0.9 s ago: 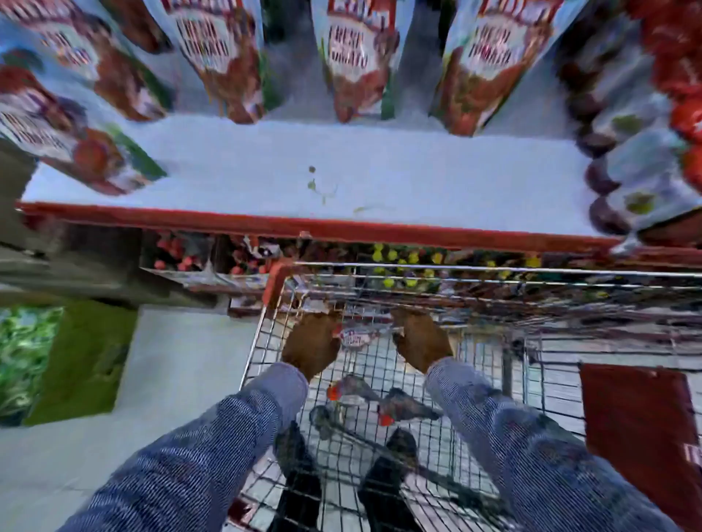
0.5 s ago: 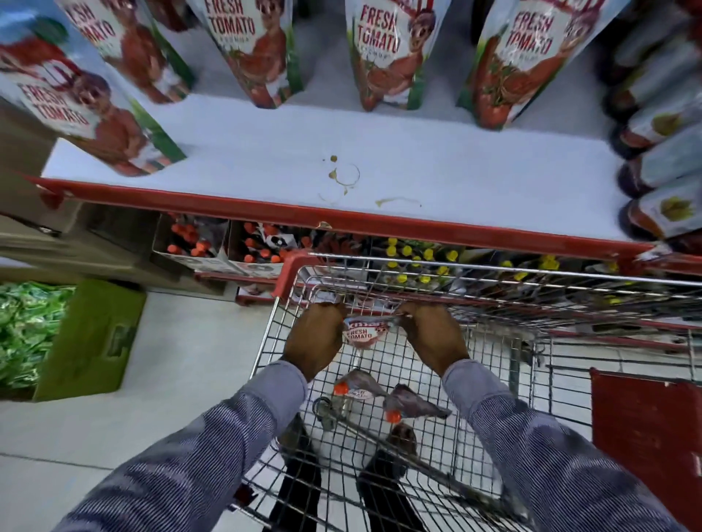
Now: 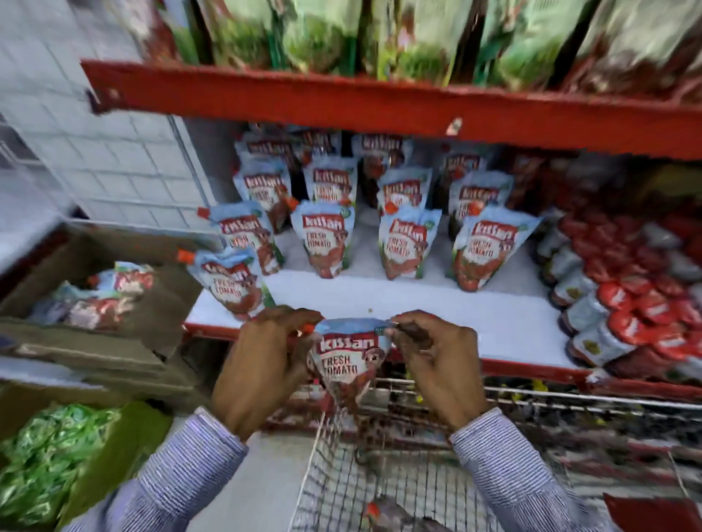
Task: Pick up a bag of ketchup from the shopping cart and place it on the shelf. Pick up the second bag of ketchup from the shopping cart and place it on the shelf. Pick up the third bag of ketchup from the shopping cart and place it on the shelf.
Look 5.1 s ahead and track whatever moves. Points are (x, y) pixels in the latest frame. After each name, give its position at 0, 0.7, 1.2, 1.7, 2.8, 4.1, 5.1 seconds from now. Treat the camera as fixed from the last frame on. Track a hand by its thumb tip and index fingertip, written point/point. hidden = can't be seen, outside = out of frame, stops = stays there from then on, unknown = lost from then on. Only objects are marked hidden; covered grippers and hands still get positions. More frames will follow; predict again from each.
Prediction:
Kissan tomato ketchup pouch: (349, 362) (316, 287) stops
Kissan tomato ketchup pouch: (391, 516) (391, 516) (391, 516) (391, 508) (408, 337) (407, 293) (393, 283)
left hand: (315, 332)/(324, 318) (275, 259)/(291, 258) (300, 292)/(307, 276) (377, 508)/(378, 486) (397, 313)/(401, 302) (394, 268)/(400, 259) outside
right hand: (393, 334)/(390, 329) (347, 265)/(344, 262) (379, 296)/(379, 284) (415, 509)/(416, 498) (463, 312)/(459, 302) (453, 272)/(446, 267) outside

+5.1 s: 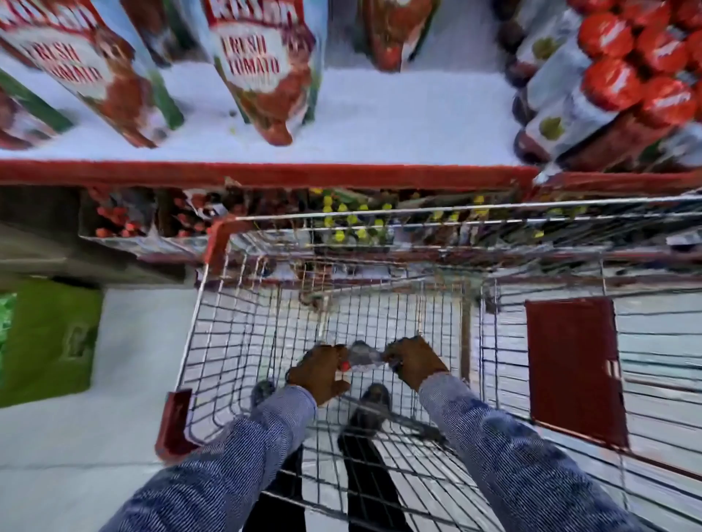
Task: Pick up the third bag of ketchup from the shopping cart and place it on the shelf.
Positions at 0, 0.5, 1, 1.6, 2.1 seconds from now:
Kissan tomato ketchup pouch: (363, 355) (379, 343) (461, 76) (460, 2) outside
left hand: (351, 384)/(344, 362) (347, 340)/(353, 331) (374, 38)/(374, 8) outside outside
right hand: (397, 365)/(385, 361) (413, 318)/(404, 319) (527, 26)/(527, 1) outside outside

